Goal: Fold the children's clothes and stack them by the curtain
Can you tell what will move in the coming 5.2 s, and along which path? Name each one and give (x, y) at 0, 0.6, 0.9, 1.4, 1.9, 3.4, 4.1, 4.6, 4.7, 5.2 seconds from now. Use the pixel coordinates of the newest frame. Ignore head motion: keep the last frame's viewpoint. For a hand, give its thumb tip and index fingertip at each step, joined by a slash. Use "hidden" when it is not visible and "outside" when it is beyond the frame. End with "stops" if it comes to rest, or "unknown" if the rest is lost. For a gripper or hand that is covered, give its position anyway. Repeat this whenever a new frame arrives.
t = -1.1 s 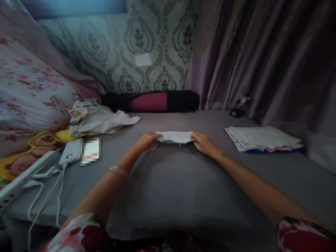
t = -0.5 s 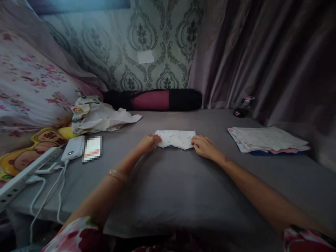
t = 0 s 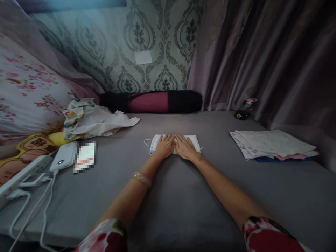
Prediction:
left hand: (174, 142)/(175, 136) (174, 141)/(174, 136) (173, 142)/(172, 136) (173, 141)/(172, 136) (174, 143)/(171, 137) (164, 138)/(162, 133) (154, 136)/(155, 131) (150, 136)/(152, 131) stops
right hand: (177, 143)/(176, 136) (177, 142)/(176, 136) (175, 143)/(175, 136) (176, 142)/(176, 136) (179, 142)/(180, 137) (186, 139)/(191, 134) (181, 140)/(184, 133) (179, 142)/(182, 136) (176, 141)/(178, 135) (165, 141)/(168, 135)

